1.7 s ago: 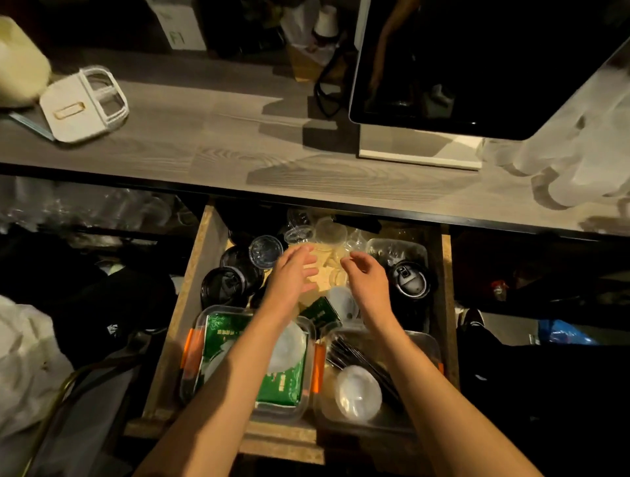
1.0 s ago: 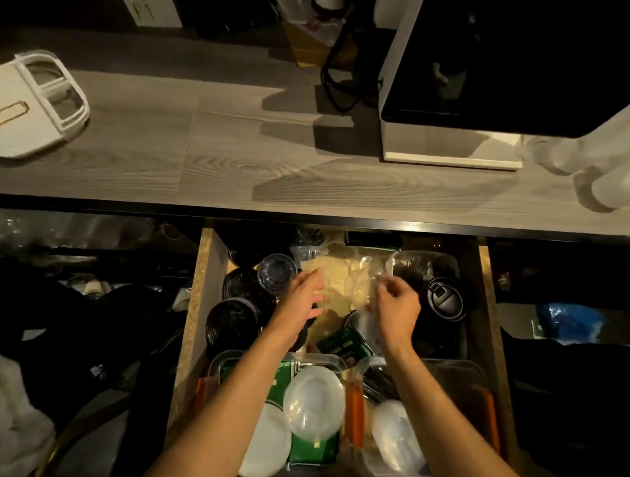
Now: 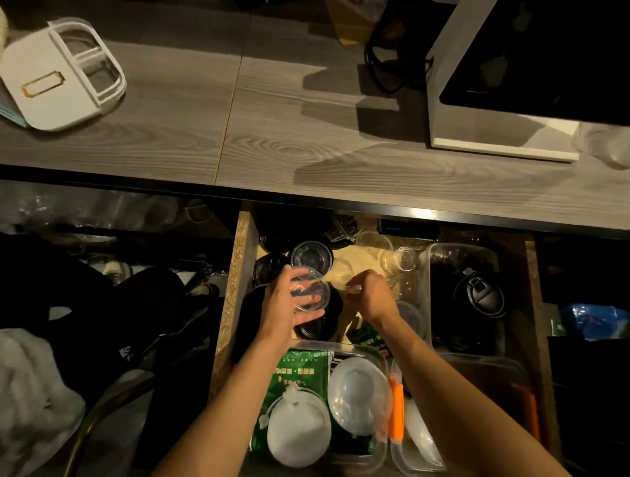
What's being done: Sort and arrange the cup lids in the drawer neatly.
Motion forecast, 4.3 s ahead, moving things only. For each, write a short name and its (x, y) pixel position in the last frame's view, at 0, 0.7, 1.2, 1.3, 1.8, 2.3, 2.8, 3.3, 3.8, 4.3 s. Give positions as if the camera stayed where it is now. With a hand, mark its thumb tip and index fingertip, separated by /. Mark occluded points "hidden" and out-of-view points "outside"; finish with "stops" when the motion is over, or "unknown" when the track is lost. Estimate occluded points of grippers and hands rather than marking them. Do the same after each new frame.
stack of small clear plastic cups: (309, 290) (311, 274) (309, 329) (316, 331) (328, 296) (367, 331) (345, 296) (307, 298) (281, 276) (283, 278)
small clear plastic cup: (345, 286) (353, 248) (334, 303) (340, 316) hidden hidden hidden hidden hidden hidden
small clear plastic cup: (311, 258) (311, 258) (311, 258) (311, 258) (311, 258) (311, 258) (311, 258) (311, 258) (311, 258) (332, 255)
left hand: (289, 267)/(311, 271) (286, 240)/(318, 242) (332, 268)/(346, 270) (315, 283)/(340, 276) (301, 281)/(324, 272) (310, 261)/(379, 281) (323, 272)/(354, 254) (283, 261)/(307, 261) (261, 252)/(277, 255) (266, 255)/(277, 255)
right hand: (348, 295)/(349, 289) (360, 286)/(353, 282) (342, 354)/(327, 365) (346, 373)/(325, 360) (534, 455)/(541, 464) (393, 406)/(364, 357) (493, 295)/(482, 221) (345, 252)/(293, 271) (323, 260)/(341, 250) (345, 251)/(340, 252)

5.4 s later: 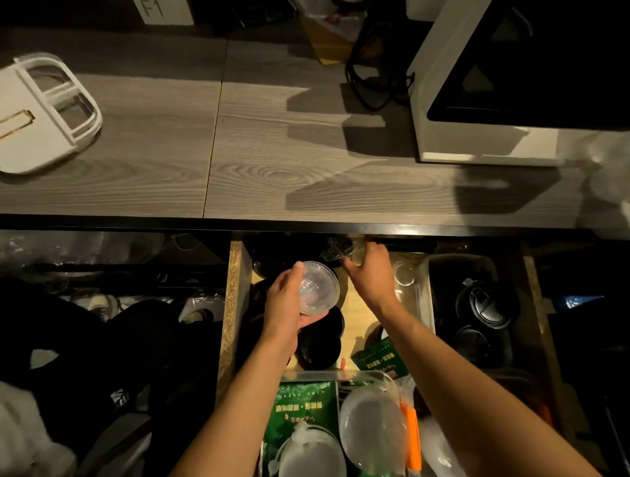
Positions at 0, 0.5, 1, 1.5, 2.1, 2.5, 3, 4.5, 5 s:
stack of small clear plastic cups: (317, 288) (308, 298) (346, 311) (319, 310) (309, 304) (362, 297) (396, 309) (403, 305) (423, 333)
small clear plastic cup: (360, 256) (333, 262) (357, 295) hidden hidden hidden hidden hidden hidden
small clear plastic cup: (339, 247) (339, 247) (339, 247) (339, 247) (342, 260) (390, 299) hidden hidden hidden
left hand: (301, 263)/(305, 266) (290, 275)/(296, 276) (326, 286)/(339, 288) (303, 293)/(306, 287) (287, 280)/(292, 282) (343, 266)/(352, 277) (382, 298)/(384, 283) (388, 275)/(391, 281) (422, 308)/(430, 305)
right hand: (341, 259)/(356, 252) (333, 274)/(344, 252) (363, 294)/(360, 271) (340, 277)/(325, 284) (343, 266)/(338, 261) (367, 315)/(354, 304) (423, 280)/(411, 264) (420, 288)/(418, 263) (437, 312)/(421, 301)

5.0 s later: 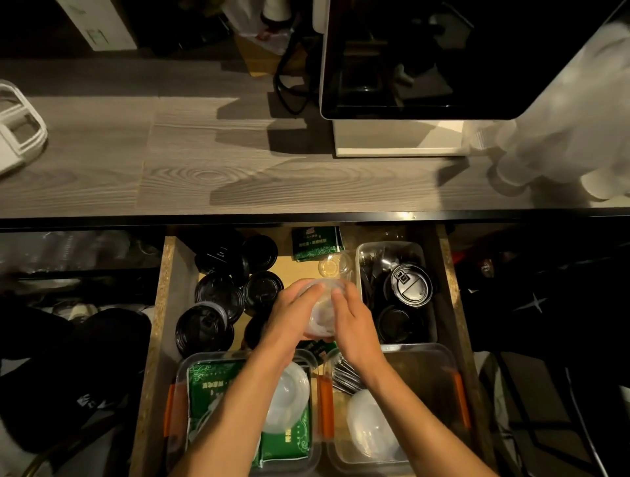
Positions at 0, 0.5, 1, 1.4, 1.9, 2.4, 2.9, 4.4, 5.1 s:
stack of small clear plastic cups: (325, 307) (283, 291) (312, 283) (372, 307) (461, 358) (541, 395) (506, 402) (379, 419) (380, 426)
small clear plastic cup: hidden (344, 282) (341, 251) (393, 287) hidden hidden hidden hidden hidden
left hand: (324, 284)/(330, 282) (272, 268)/(276, 269) (287, 253)/(293, 264) (373, 274)/(379, 284) (532, 348)/(450, 311) (565, 412)/(543, 354) (526, 369)/(528, 361) (374, 399)/(371, 396) (332, 280)/(342, 282)
right hand: (336, 287)/(326, 280) (343, 281)/(354, 291) (343, 287)/(339, 277) (399, 348)/(376, 327) (530, 463)/(451, 401) outside/(580, 371) (581, 350)/(519, 392) (390, 405)/(379, 403) (363, 291)/(358, 283)

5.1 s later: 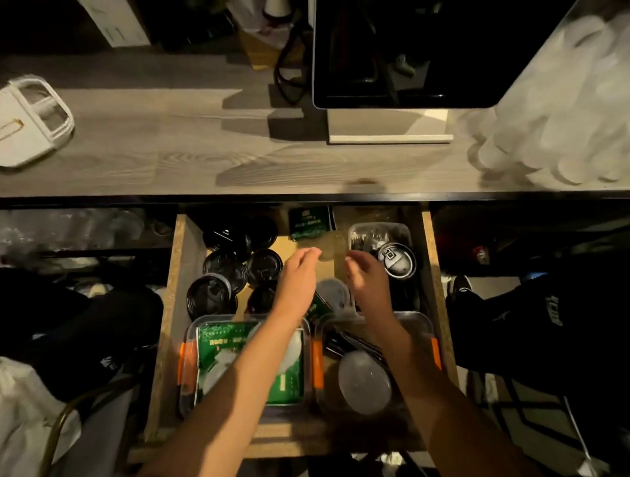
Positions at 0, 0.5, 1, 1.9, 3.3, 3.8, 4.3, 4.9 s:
small clear plastic cup: (332, 246) (324, 242) (303, 234) (294, 248) (287, 255) (343, 274) (370, 282) (345, 246)
small clear plastic cup: hidden hidden hidden hidden (323, 242) (348, 274) hidden hidden
left hand: (319, 247)/(328, 250) (292, 241)/(300, 250) (287, 229)/(302, 236) (278, 232)/(297, 241) (275, 232)/(294, 235) (328, 243)/(354, 252) (366, 254)/(374, 264) (333, 226)/(343, 233)
right hand: (349, 261)/(346, 254) (325, 248)/(334, 230) (311, 237)/(304, 239) (323, 224)/(322, 239) (331, 231)/(318, 226) (358, 228)/(349, 253) (383, 247)/(361, 261) (376, 224)/(378, 227)

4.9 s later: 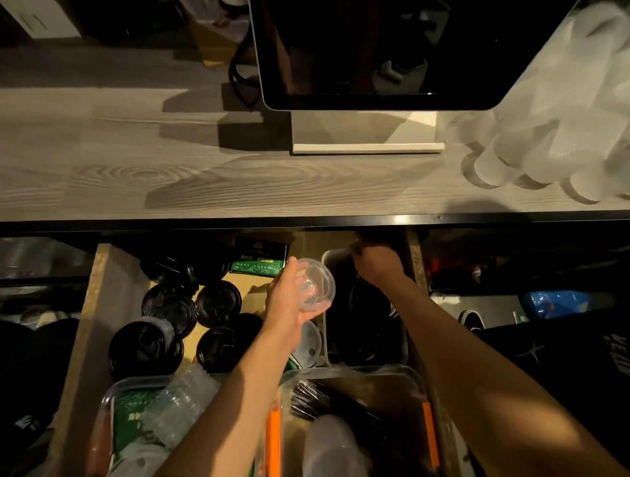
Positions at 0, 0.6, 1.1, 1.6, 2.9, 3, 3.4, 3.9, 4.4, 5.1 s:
small clear plastic cup: (312, 284) (308, 285) (283, 281) (254, 285) (334, 419) (347, 428) (363, 458) outside (237, 401) (186, 394)
small clear plastic cup: hidden (371, 244) (319, 248) (290, 256) hidden hidden hidden hidden hidden hidden
stack of translucent plastic cups: (182, 404) (182, 404) (182, 404) (182, 404) (182, 404) (182, 404) (182, 404) (182, 404) (185, 423) (175, 397)
left hand: (297, 258)/(310, 266) (290, 257)/(303, 264) (263, 255)/(274, 265) (230, 256)/(249, 262) (314, 369)/(324, 353) (324, 378)/(338, 363) (356, 444)/(364, 454) (308, 449)/outside (107, 418)/(132, 389) (107, 393)/(118, 372)
right hand: (355, 251)/(357, 254) (372, 247)/(369, 256) (322, 247)/(331, 256) (298, 261)/(296, 262) (365, 369)/(310, 378) (379, 373)/(321, 386) (353, 424)/(378, 399) (350, 450)/(332, 458) (232, 379)/(229, 399) (173, 369)/(172, 372)

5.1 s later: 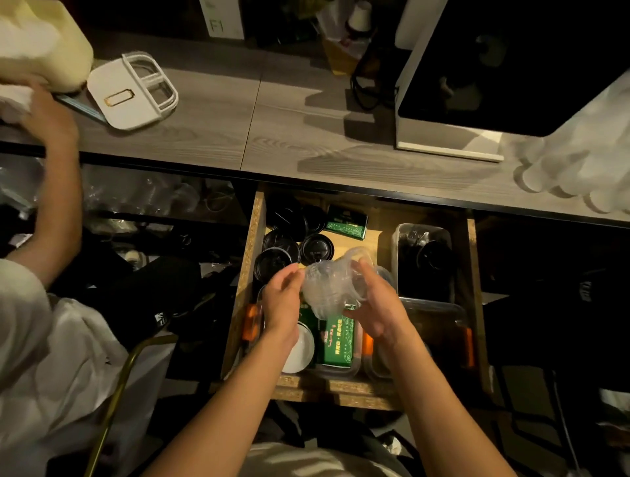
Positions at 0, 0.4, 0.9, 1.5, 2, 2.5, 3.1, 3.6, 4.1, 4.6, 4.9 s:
small clear plastic cup: (355, 275) (389, 267) (360, 237) hidden hidden hidden hidden hidden hidden hidden hidden
stack of translucent plastic cups: (326, 287) (337, 265) (330, 250) (344, 262) (373, 286) (413, 297) (422, 335) (436, 330) stops
green sachet: (368, 287) (368, 287) (368, 287) (368, 287) (368, 287) (368, 287) (368, 287) (366, 280) (363, 273) (345, 286) (339, 335)
left hand: (300, 273)/(299, 265) (314, 240)/(336, 246) (302, 233)/(326, 220) (335, 262)/(350, 248) (378, 261)/(382, 266) (427, 266)/(432, 270) (435, 312)/(438, 313) (386, 271)/(398, 272) (338, 264)/(344, 259) (329, 282)/(331, 291) (300, 297)/(307, 298)
right hand: (356, 258)/(340, 266) (392, 248)/(360, 249) (369, 214)/(362, 226) (361, 243)/(341, 242) (402, 266)/(378, 267) (444, 266)/(421, 279) (465, 313)/(452, 315) (402, 281)/(400, 274) (375, 272)/(370, 269) (352, 280)/(348, 274) (344, 327)/(346, 318)

